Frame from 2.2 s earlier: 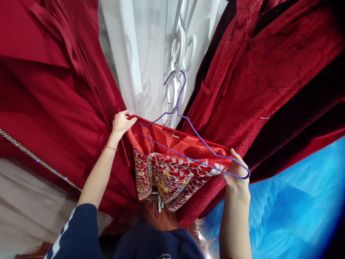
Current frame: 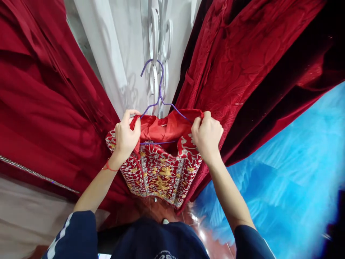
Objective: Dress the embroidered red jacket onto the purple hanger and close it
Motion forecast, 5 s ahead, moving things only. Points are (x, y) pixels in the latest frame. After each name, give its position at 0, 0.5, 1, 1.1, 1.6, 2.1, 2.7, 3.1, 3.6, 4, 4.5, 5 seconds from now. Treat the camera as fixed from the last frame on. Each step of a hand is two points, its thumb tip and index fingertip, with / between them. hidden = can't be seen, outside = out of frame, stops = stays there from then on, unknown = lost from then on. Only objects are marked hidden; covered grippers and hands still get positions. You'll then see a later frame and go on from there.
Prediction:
red embroidered skirt with waist ties: (160, 164) (159, 163) (159, 167) (158, 168) (151, 167) (151, 168) (149, 169) (151, 166) (158, 159) (160, 158) stops
left hand: (138, 120)/(139, 115) (114, 135)/(109, 135) (111, 137)/(108, 140) (111, 138)/(109, 141) (109, 137)/(109, 147) (108, 138)/(109, 147) (116, 140)/(118, 140) (139, 140)/(129, 139) (131, 137)/(129, 140) (126, 145)/(123, 149) (135, 165)/(135, 163) (137, 162)/(139, 162)
right hand: (200, 117)/(198, 117) (176, 147)/(177, 136) (168, 164)/(178, 156) (169, 164)/(177, 160) (160, 167)/(157, 149) (158, 167)/(164, 157) (149, 145)/(143, 145) (143, 133)/(145, 131) (145, 162)/(144, 164) (137, 158)/(139, 164) unknown

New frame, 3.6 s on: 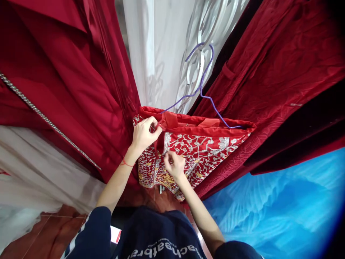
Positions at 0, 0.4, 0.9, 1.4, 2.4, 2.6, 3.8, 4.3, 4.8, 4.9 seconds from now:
left hand: (159, 126)/(157, 128) (155, 133)/(151, 136) (153, 154)/(152, 152) (156, 152)/(157, 152) (151, 142)/(154, 138) (161, 139)/(160, 135) (161, 148)/(162, 148) (162, 151)/(158, 150) (164, 151)/(162, 151) (164, 151)/(163, 150)
right hand: (166, 153)/(164, 155) (156, 148)/(157, 154) unknown

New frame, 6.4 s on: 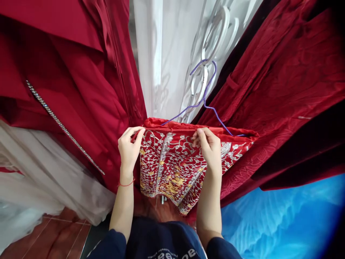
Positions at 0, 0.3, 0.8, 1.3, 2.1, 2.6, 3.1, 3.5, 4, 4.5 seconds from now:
left hand: (143, 130)/(144, 130) (158, 138)/(158, 136) (162, 137)/(161, 139) (155, 148)/(158, 151) (174, 151)/(168, 147) (161, 139)/(159, 141) (150, 136)/(148, 137) (146, 140)/(145, 140) (164, 134)/(162, 130) (152, 148)/(147, 145)
right hand: (198, 130)/(194, 138) (185, 138)/(182, 136) (181, 136)/(179, 136) (178, 146)/(177, 148) (171, 145)/(164, 144) (174, 139)/(171, 139) (184, 135)/(180, 134) (189, 134)/(185, 134) (189, 141)/(185, 136) (189, 160)/(184, 159)

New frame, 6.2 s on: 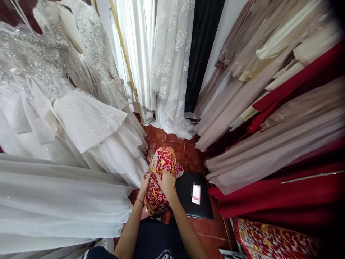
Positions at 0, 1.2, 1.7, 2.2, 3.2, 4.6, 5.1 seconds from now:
red and gold embroidered jacket: (162, 176) outside outside outside hidden hidden hidden

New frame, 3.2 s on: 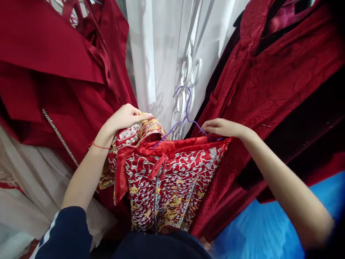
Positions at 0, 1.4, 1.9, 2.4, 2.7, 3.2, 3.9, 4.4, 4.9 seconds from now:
red embroidered skirt with waist ties: (170, 183) (191, 173) stops
red and gold embroidered jacket: (132, 144) (154, 137) (155, 135) (148, 131) (132, 150) (125, 150) (158, 161) (153, 174) (153, 172)
left hand: (150, 117)/(141, 124) (146, 138)/(144, 134) unknown
right hand: (205, 128)/(205, 131) (175, 144)/(179, 146) (173, 138)/(175, 144) (174, 138)/(179, 142) (177, 138)/(184, 139) (185, 135)/(188, 138) (190, 128)/(195, 133) (182, 147)/(187, 146) unknown

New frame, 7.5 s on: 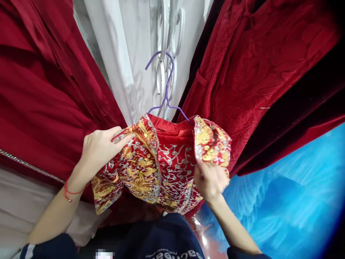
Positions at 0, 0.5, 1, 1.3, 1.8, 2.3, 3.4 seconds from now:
right hand: (211, 161)/(213, 152) (217, 160)/(219, 163) (217, 157)/(216, 156) (232, 162)/(230, 161) (222, 160)/(216, 159) (215, 167)/(210, 174) (222, 168)/(223, 169)

